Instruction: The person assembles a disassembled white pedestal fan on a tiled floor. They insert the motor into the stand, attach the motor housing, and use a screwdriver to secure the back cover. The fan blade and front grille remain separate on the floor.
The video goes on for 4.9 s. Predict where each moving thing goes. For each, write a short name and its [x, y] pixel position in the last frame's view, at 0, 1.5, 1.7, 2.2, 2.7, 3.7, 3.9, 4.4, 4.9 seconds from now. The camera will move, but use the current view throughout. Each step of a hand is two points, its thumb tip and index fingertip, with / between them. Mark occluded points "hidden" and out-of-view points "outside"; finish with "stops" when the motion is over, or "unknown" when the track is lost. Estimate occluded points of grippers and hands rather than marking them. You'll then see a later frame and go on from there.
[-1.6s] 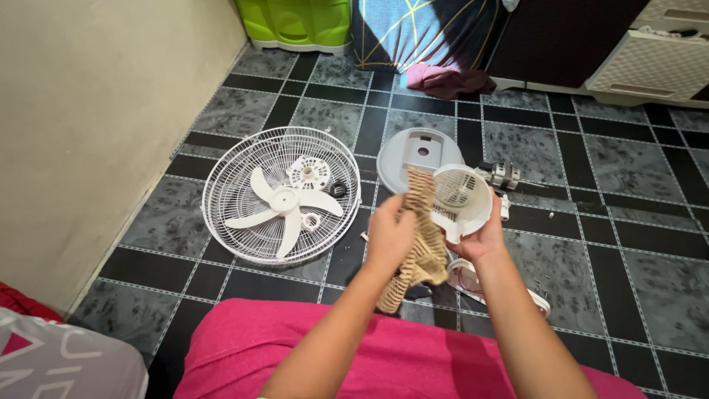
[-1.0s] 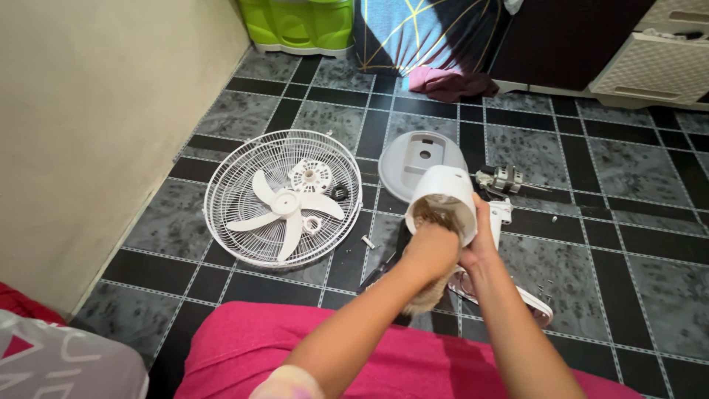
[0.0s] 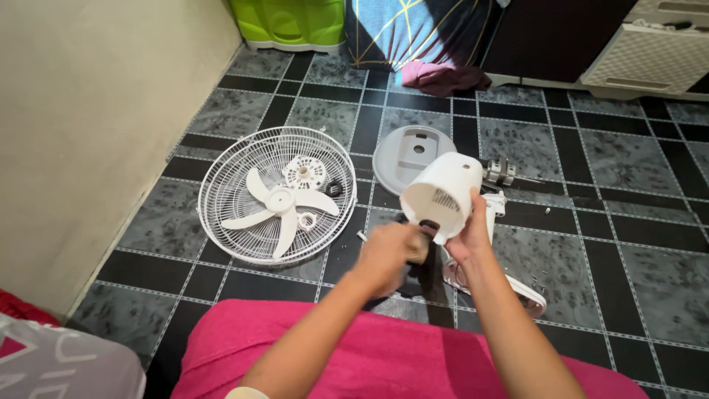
brown striped cloth: [414, 248] [313, 271] stops
white motor housing: [442, 196] [388, 248] [371, 235] [372, 237] [367, 239] [364, 231] [365, 235] [394, 234] [449, 243]
black-handled screwdriver: hidden hidden hidden [368, 286] [368, 290] [393, 284] [387, 286] [390, 274] [390, 274]
left hand: [396, 259]/[413, 245] [387, 234]/[385, 232] [375, 230]/[361, 224] [369, 227]/[346, 220] [363, 230]/[346, 223] [350, 224]/[341, 221] [351, 227]/[343, 225] [376, 221]/[371, 225] [404, 235]/[409, 232]
right hand: [477, 191]/[443, 187] [414, 248]/[406, 249] [405, 260]/[407, 258] [372, 295]/[376, 275] [365, 299]/[371, 279] [391, 301]/[401, 276] [381, 299]/[394, 276] [409, 265]/[424, 241] [475, 268]/[480, 254]

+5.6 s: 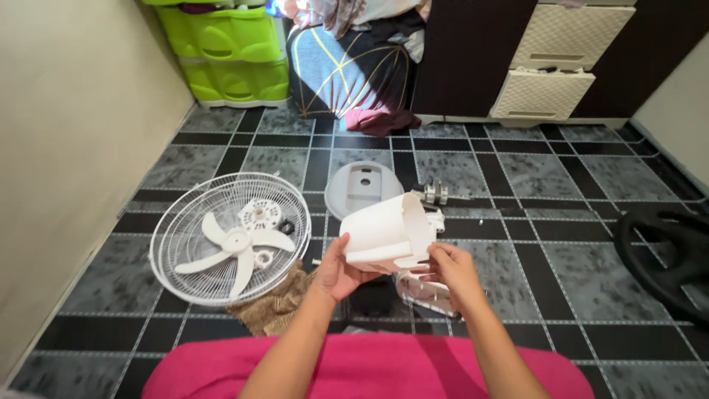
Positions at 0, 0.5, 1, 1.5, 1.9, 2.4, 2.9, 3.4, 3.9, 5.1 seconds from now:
white motor housing: [385, 233] [374, 200] [384, 194] [376, 194] [373, 196] [378, 194] [383, 157] [389, 143] [394, 126] [423, 127]
white fan stand with base: [428, 277] [429, 272] [434, 263] [436, 258] [437, 256] [437, 253] [435, 266] [429, 283] [425, 275] [420, 277]
metal fan motor with shaft: [433, 194] [433, 194] [433, 194] [438, 189] [445, 183] [458, 169] [456, 173] [415, 186] [422, 175] [433, 212]
left hand: [344, 234]/[372, 231] [351, 212]/[347, 205] [363, 204]/[356, 202] [353, 203]/[347, 199] [352, 204]/[346, 201] [354, 205]/[345, 201] [352, 177]/[378, 189] [360, 160]/[395, 169] [362, 149]/[400, 153] [377, 152]/[425, 156]
right hand: [432, 248]/[422, 250] [429, 244]/[437, 253] [421, 244]/[435, 237] [424, 235]/[432, 230] [427, 234]/[440, 226] [432, 229]/[449, 220] [418, 253]/[445, 242] [406, 273]/[434, 255] [405, 266]/[427, 238] [445, 235]/[440, 214]

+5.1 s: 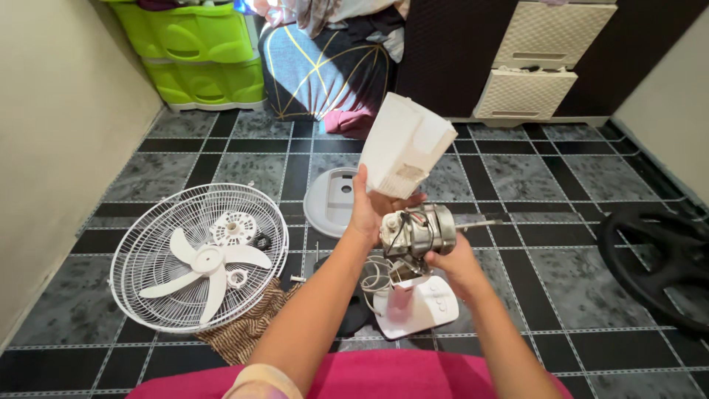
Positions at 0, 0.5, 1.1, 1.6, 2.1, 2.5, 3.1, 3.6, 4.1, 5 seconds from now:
white motor housing: [405, 145] [389, 167] [352, 212] [335, 279] stops
white fan stand with base: [405, 301] [418, 315] [418, 319] [419, 316] [419, 310] [422, 302] [421, 298] stops
metal fan motor with shaft: [419, 231] [427, 230] [438, 243] [439, 238] [448, 236] [432, 223] [397, 216] [379, 206] [380, 203] [389, 204]
left hand: [357, 167]/[409, 170] [366, 192]/[385, 189] [334, 232]/[351, 240] [332, 295]/[330, 306] [450, 260]/[450, 195] [429, 251]/[437, 197] [387, 239]/[402, 195] [372, 222]/[380, 187] [372, 219]/[379, 184] [383, 228]/[393, 181]
right hand: [432, 257]/[426, 231] [432, 236]/[442, 233] [455, 251]/[441, 238] [460, 246]/[442, 234] [453, 240]/[440, 239] [419, 290]/[438, 248] [407, 261]/[411, 246] [399, 253]/[400, 244] [397, 249]/[398, 240] [404, 249]/[406, 241]

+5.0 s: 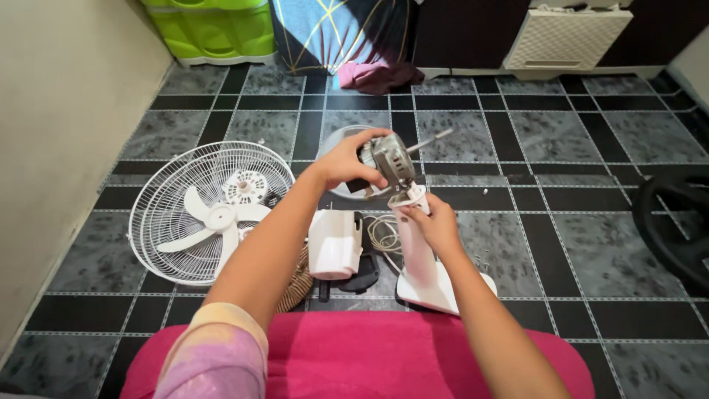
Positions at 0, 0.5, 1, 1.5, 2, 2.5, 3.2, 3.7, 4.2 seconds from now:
left hand: [380, 185]/[393, 135] [376, 185]/[393, 137] [380, 187]/[403, 136] [370, 178]/[392, 132] [366, 169]/[376, 135] [367, 176]/[381, 129] [370, 178]/[389, 130] [373, 180]/[390, 132] [373, 184]/[385, 133]
right hand: [404, 208]/[407, 200] [400, 211]/[405, 200] [404, 212]/[410, 204] [401, 207]/[405, 197] [393, 202]/[398, 192] [393, 203]/[394, 194] [395, 205]/[397, 197] stops

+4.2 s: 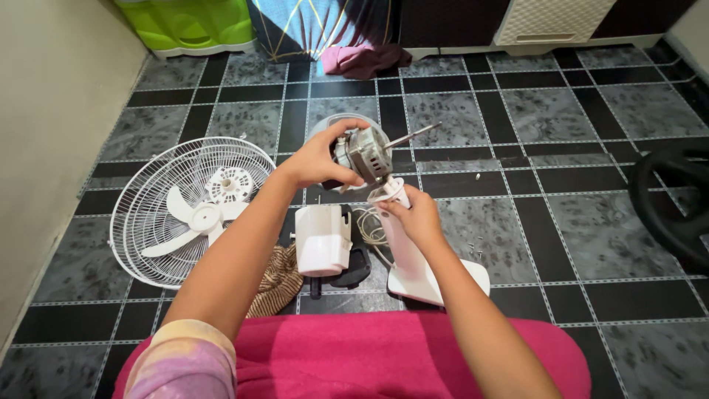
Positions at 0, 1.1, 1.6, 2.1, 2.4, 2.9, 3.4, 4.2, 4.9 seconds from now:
white motor housing: [322, 239] [322, 239] [322, 239] [322, 239] [322, 239] [322, 239] [315, 236] [310, 230] [324, 192]
white fan stand with base: [408, 246] [405, 232] [405, 236] [394, 237] stops
metal fan motor with shaft: [364, 154] [377, 167] [386, 168] [389, 169] [389, 174] [383, 175] [373, 175] [385, 173] [401, 177]
left hand: [357, 184]/[368, 128] [364, 198]/[399, 129] [372, 199]/[410, 137] [375, 201]/[412, 132] [368, 212]/[409, 138] [350, 193]/[328, 134] [327, 240]/[289, 261] [311, 266]/[275, 217] [313, 234]/[297, 161]
right hand: [384, 204]/[388, 193] [386, 207]/[397, 168] [382, 205]/[395, 172] [377, 209]/[386, 180] [388, 199]/[414, 146] [400, 171]/[406, 153] [392, 170]/[398, 152] [409, 167]/[407, 152] [409, 170]/[407, 156]

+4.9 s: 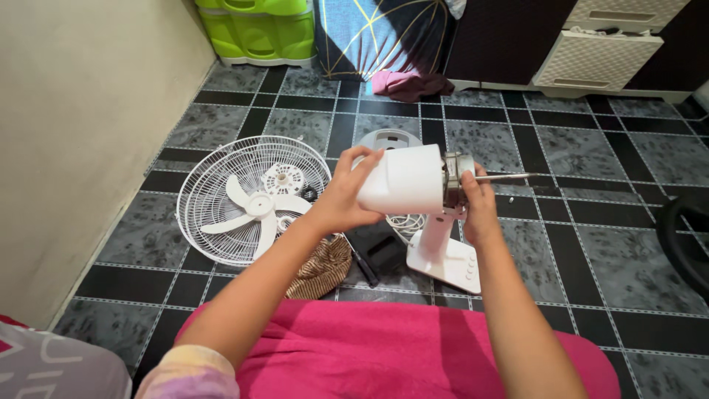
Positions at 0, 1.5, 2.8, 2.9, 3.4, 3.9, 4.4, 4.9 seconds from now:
white motor housing: [401, 180] [450, 190] [456, 175] [455, 175] [456, 176] [461, 174] [458, 175] [453, 178]
metal fan motor with shaft: [456, 181] [502, 192] hidden hidden hidden hidden hidden hidden
small white knob: hidden hidden hidden hidden hidden hidden [360, 178] [424, 140]
left hand: [381, 217]/[380, 151] [432, 227]/[413, 148] [431, 205]/[416, 127] [428, 207]/[410, 130] [338, 219]/[337, 213] [333, 235]/[333, 234] [359, 185]/[356, 177] [423, 135]/[425, 122]
right hand: [467, 175]/[462, 164] [517, 184]/[501, 185] [465, 204]/[501, 161] [465, 204]/[487, 171] [464, 206]/[479, 178] [467, 207]/[482, 178] [465, 206]/[485, 178] [459, 209]/[490, 171]

